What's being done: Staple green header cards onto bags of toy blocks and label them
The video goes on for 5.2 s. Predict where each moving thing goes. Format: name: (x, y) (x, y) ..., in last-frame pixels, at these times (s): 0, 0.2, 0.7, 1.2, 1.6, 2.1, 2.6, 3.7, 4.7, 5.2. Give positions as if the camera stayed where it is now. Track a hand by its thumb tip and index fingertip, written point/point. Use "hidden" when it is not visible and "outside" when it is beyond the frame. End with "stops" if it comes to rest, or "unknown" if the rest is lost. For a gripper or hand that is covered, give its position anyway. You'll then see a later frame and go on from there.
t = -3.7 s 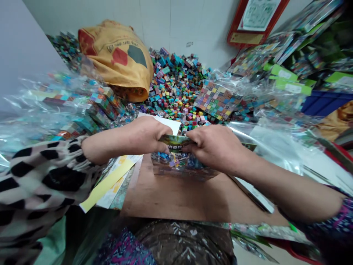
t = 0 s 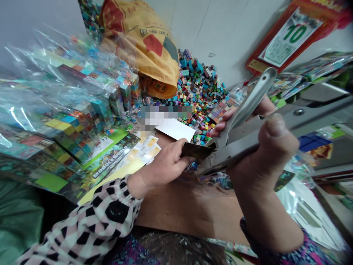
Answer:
bag of toy blocks with green header card: (212, 175) (214, 176) (215, 176) (217, 173) (218, 174) (225, 173) (232, 178) (230, 176) (238, 183) (239, 185)
grey metal plier stapler: (256, 129) (257, 130) (254, 124) (262, 112) (272, 116) outside outside (341, 158) outside outside
left hand: (191, 157)/(191, 153) (191, 157)/(190, 152) (190, 157)/(192, 153) (196, 169)/(200, 149) (197, 150)/(206, 144) (225, 158)/(219, 137) (227, 157)/(219, 158) (226, 154)/(217, 155) (256, 171)/(248, 162) (253, 168)/(246, 166)
right hand: (262, 114)/(243, 104) (266, 109)/(246, 107) (247, 105)/(247, 108) (229, 102)/(242, 99) (235, 109)/(243, 102) outside outside outside outside outside

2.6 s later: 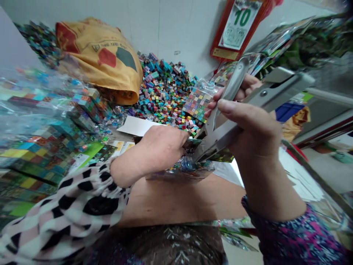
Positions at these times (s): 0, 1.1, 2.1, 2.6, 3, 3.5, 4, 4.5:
bag of toy blocks with green header card: (185, 163) (184, 161) (192, 166) (192, 168) (190, 170) (189, 168) (188, 170) (186, 167)
grey metal plier stapler: (240, 114) (238, 124) (282, 117) (266, 123) (261, 123) (259, 118) (261, 129) (243, 180)
left hand: (180, 146)/(177, 148) (180, 143)/(175, 146) (209, 151)/(205, 145) (206, 149)/(203, 148) (204, 147)/(206, 138) (201, 146)/(207, 142) (203, 146)/(205, 141) (208, 147)/(202, 147)
right hand: (221, 101)/(228, 94) (256, 106)/(255, 92) (290, 106)/(288, 83) (259, 116)/(263, 106) (248, 118)/(253, 94) (247, 109)/(265, 100) (275, 118)/(270, 94) (227, 155)/(234, 141)

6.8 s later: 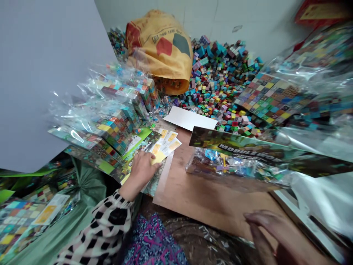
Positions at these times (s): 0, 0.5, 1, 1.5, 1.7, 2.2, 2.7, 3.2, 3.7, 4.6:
white and yellow label sticker: (157, 155) (161, 152) (182, 192) (199, 216) (201, 219) (205, 220) (208, 211) (215, 200) (207, 215) (261, 203)
yellow sticker backing strip: (149, 162) (152, 157) (164, 214) (190, 229) (192, 232) (196, 232) (196, 226) hidden hidden hidden
left hand: (159, 163)/(154, 159) (163, 158)/(158, 155) (175, 207)/(173, 208) (202, 215)/(201, 227) (203, 216)/(203, 229) (206, 219)/(204, 231) (205, 215)/(205, 227) unknown
right hand: (254, 233)/(253, 221) (224, 228)/(208, 218) (189, 201)/(190, 180) (207, 222)/(199, 217) (209, 223)/(200, 223) (214, 225)/(206, 226) (215, 216)/(209, 221) (235, 206)/(231, 208) (239, 261)/(225, 236) (301, 221)/(296, 221)

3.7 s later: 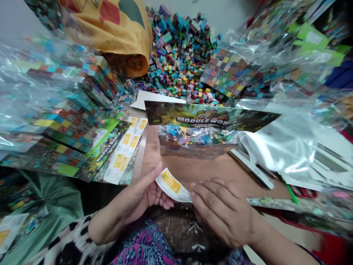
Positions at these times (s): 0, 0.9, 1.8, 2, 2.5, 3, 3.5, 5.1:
bag of toy blocks with green header card: (199, 132) (199, 132) (204, 139) (206, 139) (206, 139) (204, 142) (197, 141) (194, 145)
white and yellow label sticker: (173, 186) (213, 163) (249, 123) (249, 121) (248, 119) (261, 120) (266, 122) hidden
left hand: (165, 167)/(178, 189) (182, 155)/(182, 163) (227, 126)/(226, 107) (231, 123)/(223, 113) (233, 118)/(223, 116) (260, 118)/(243, 121) (268, 119)/(249, 123) (276, 120)/(270, 117)
right hand: (199, 213)/(189, 198) (239, 168)/(237, 170) (274, 123)/(276, 128) (274, 122)/(275, 126) (270, 121)/(276, 125) (266, 122)/(277, 119) (271, 119)/(266, 123) (264, 135)/(266, 127)

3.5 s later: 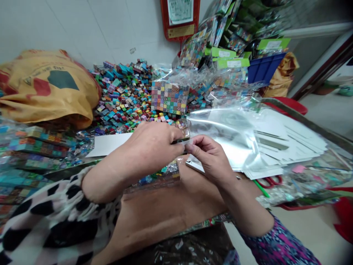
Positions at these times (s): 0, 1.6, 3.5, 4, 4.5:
bag of toy blocks with green header card: (154, 175) (158, 178) (132, 161) (132, 161) hidden
left hand: (185, 145)/(171, 154) (188, 146)/(186, 143) unknown
right hand: (186, 145)/(189, 146) (189, 159)/(187, 152) unknown

